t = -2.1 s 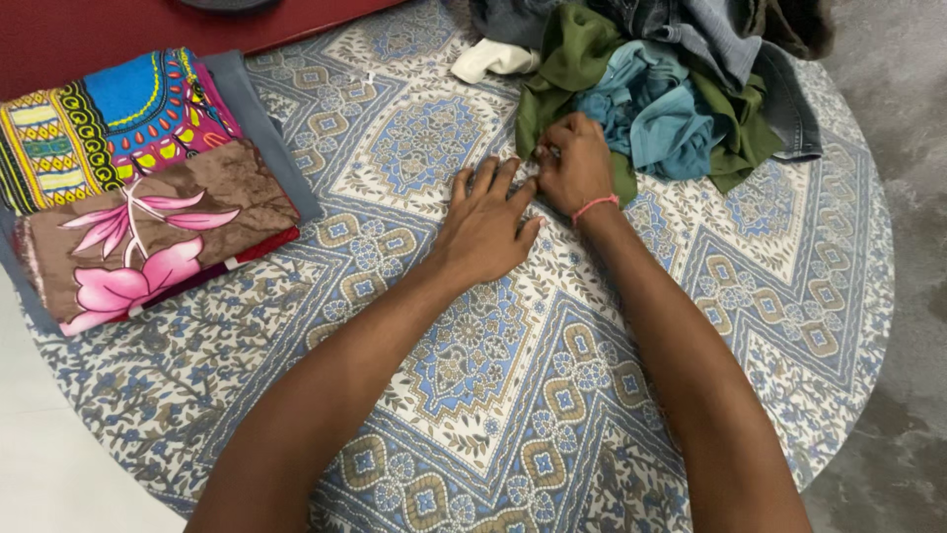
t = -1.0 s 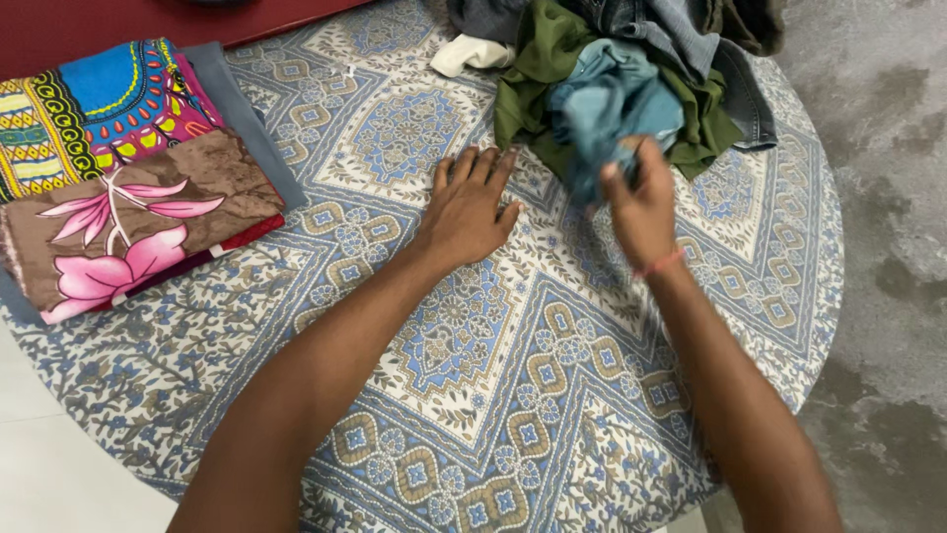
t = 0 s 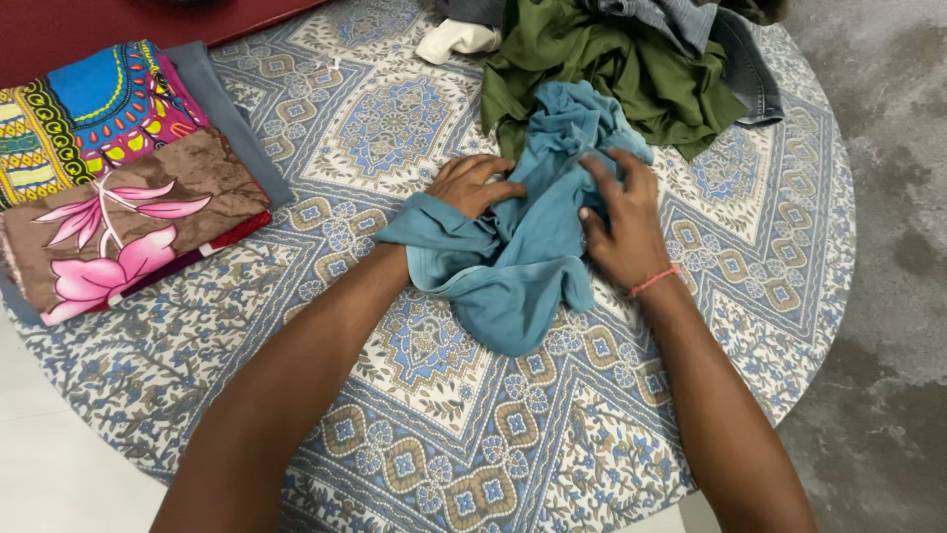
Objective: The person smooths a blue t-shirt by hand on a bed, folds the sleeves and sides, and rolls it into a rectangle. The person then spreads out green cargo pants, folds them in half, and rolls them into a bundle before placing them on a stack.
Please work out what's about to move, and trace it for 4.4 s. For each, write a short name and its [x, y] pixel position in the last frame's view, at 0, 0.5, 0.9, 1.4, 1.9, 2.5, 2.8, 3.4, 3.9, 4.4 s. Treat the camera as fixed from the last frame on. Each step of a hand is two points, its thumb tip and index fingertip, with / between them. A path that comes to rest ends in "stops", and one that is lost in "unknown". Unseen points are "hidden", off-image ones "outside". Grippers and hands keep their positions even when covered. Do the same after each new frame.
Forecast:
blue t-shirt: [530, 222] [533, 218] [527, 232] [553, 230] [548, 229] [521, 218] [522, 220] [536, 232] [534, 236] [526, 235]
left hand: [491, 224]/[522, 192] [453, 140]/[439, 132] [473, 152]/[467, 122] [495, 207]/[527, 152] [484, 204]/[514, 176] [428, 141]/[408, 118] [403, 148]/[387, 112] [461, 153]/[447, 135] [487, 186]/[481, 149] [466, 171]/[472, 149]
right hand: [585, 209]/[589, 164] [726, 194]/[693, 170] [680, 195]/[625, 166] [718, 184]/[633, 163] [696, 192]/[620, 165] [668, 179]/[647, 165] [707, 178]/[692, 162] [683, 177]/[662, 161] [641, 190]/[611, 177] [630, 205]/[603, 180]

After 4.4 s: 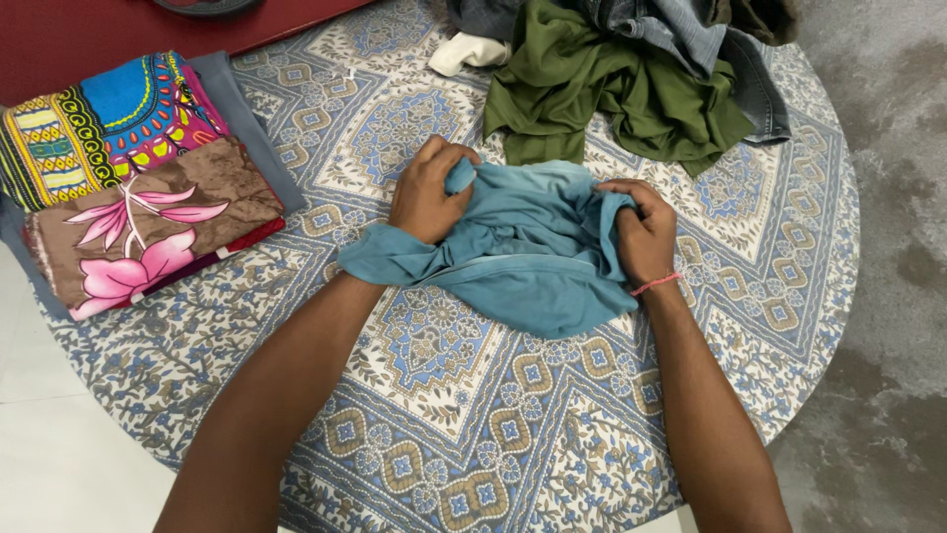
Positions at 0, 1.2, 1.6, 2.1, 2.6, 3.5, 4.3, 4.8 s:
blue t-shirt: [525, 244] [525, 231] [518, 220] [472, 141] [471, 185] [468, 276] [476, 304] [477, 284]
left hand: [467, 182]/[473, 160] [438, 143]/[423, 128] [407, 113]/[396, 67] [305, 43]/outside unknown
right hand: [628, 216]/[601, 191] [670, 204]/[652, 167] [674, 166]/[649, 145] [621, 66]/outside unknown

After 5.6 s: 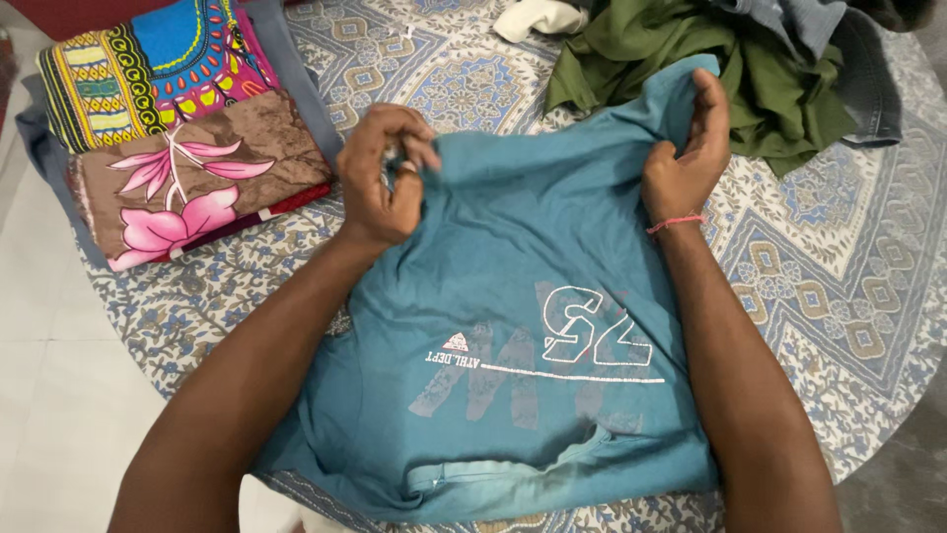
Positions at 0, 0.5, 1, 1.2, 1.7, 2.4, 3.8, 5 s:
blue t-shirt: [525, 303] [525, 302] [525, 291] [526, 271] [520, 279] [524, 275] [513, 290] [517, 302]
left hand: [400, 161]/[414, 136] [463, 164]/[438, 120] [411, 102]/[399, 91] [383, 57]/[364, 26] [406, 60]/[389, 32] [389, 84]/[389, 77] [340, 238]/[341, 216] outside/[418, 519]
right hand: [670, 147]/[700, 76] [661, 124]/[683, 95] [674, 113]/[738, 74] [646, 117]/[741, 71] [640, 131]/[713, 80] [664, 128]/[720, 78] [670, 282]/[683, 259] [676, 503]/[657, 469]

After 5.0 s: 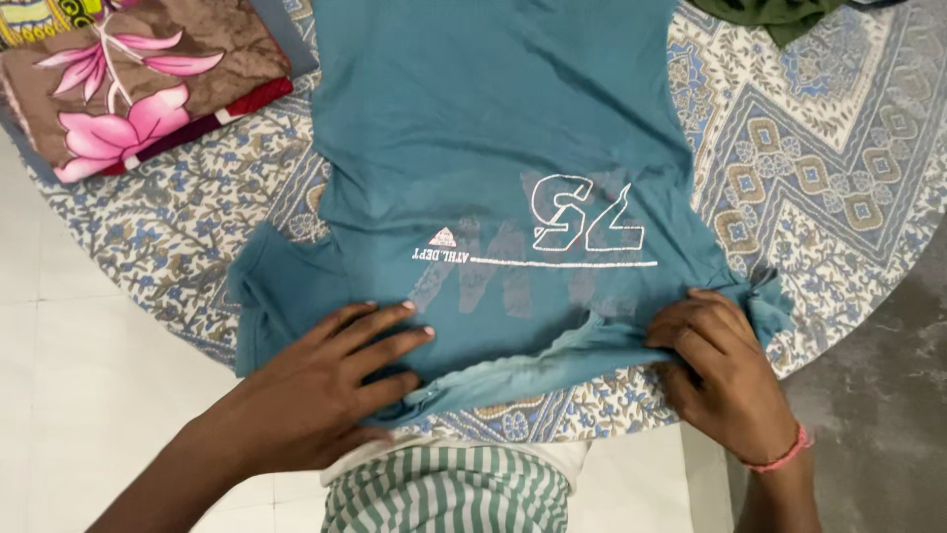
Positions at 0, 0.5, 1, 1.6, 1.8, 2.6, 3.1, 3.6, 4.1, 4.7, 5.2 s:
blue t-shirt: [506, 185] [506, 190] [521, 199] [515, 165] [520, 149] [522, 117] [518, 147] [531, 144] [526, 203] [510, 224] [523, 249]
left hand: [394, 452]/[413, 385] [397, 469]/[424, 422] [416, 64]/[414, 33] outside outside outside outside [497, 97]/[506, 63] [608, 411]/[642, 330] [593, 522]/[646, 450] [446, 446]/[471, 419]
right hand: [663, 369]/[645, 334] [647, 424]/[628, 355] [747, 172]/[749, 155] outside outside outside outside [725, 157]/[736, 110] [758, 332]/[770, 290] [823, 339]/[843, 291] [808, 399]/[848, 374]

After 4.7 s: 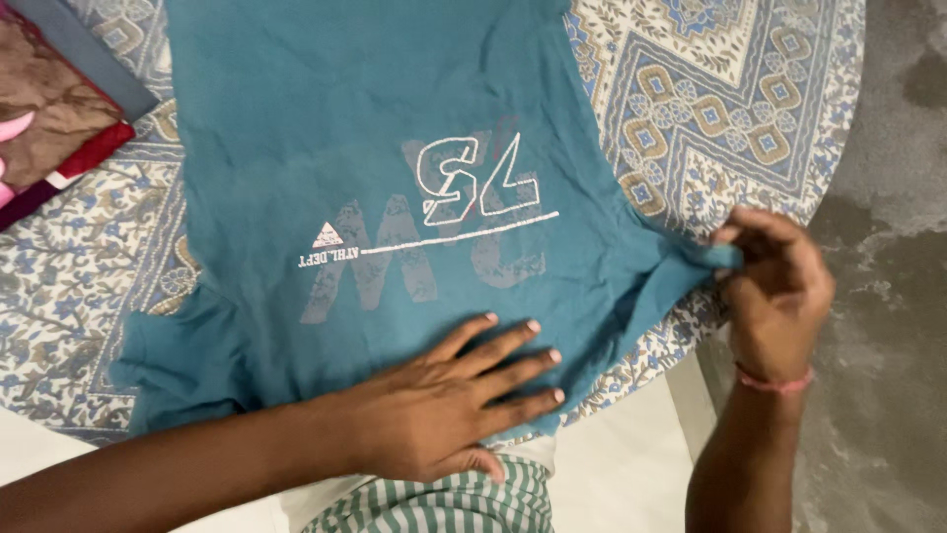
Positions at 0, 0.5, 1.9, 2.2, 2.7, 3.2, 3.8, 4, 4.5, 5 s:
blue t-shirt: [392, 170] [405, 197] [388, 217] [382, 229] [320, 227] [293, 212] [311, 199] [270, 227] [317, 213] [375, 206]
left hand: [506, 476]/[558, 397] [348, 420]/[375, 388] [302, 459]/[313, 448] [234, 416]/[224, 401] [117, 416]/[84, 402] [98, 444]/[32, 416] [67, 451]/[18, 439] [217, 469]/[197, 478] [336, 468]/[337, 434] [348, 464]/[326, 369]
right hand: [729, 264]/[744, 212] [710, 326]/[745, 297] [586, 400]/[574, 377] [578, 384]/[579, 366] [169, 327]/[143, 310] [86, 311]/[78, 293] [112, 269]/[17, 288] [170, 254]/[89, 284] [308, 259]/[256, 269] [355, 284]/[317, 271]

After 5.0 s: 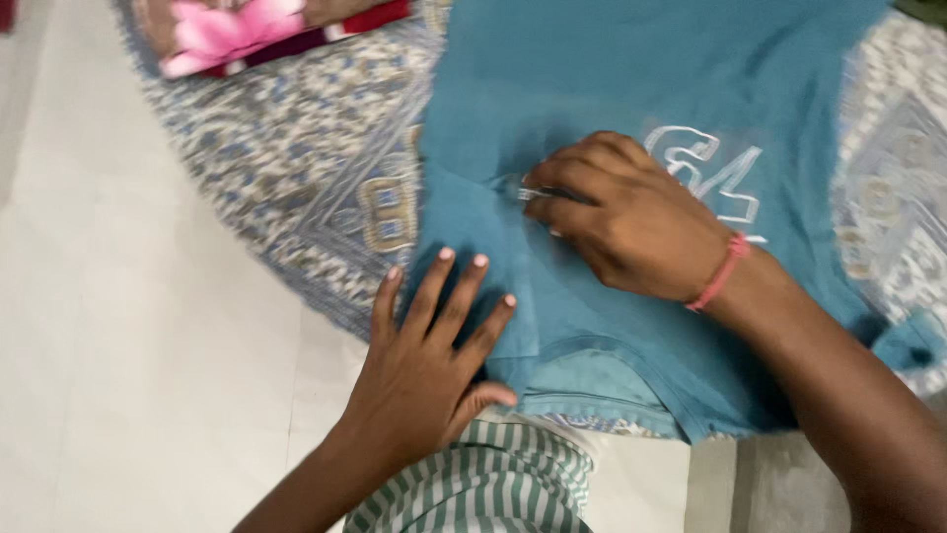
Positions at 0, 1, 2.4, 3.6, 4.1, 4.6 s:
blue t-shirt: [629, 155] [612, 145] [615, 141] [630, 141] [658, 143] [632, 142]
left hand: [523, 396]/[513, 304] [850, 279]/[937, 300] [892, 331]/outside outside outside [788, 279]/[891, 268]
right hand: [566, 230]/[537, 209] [855, 348]/outside [886, 353]/outside outside [933, 410]/outside [864, 395]/[872, 391]

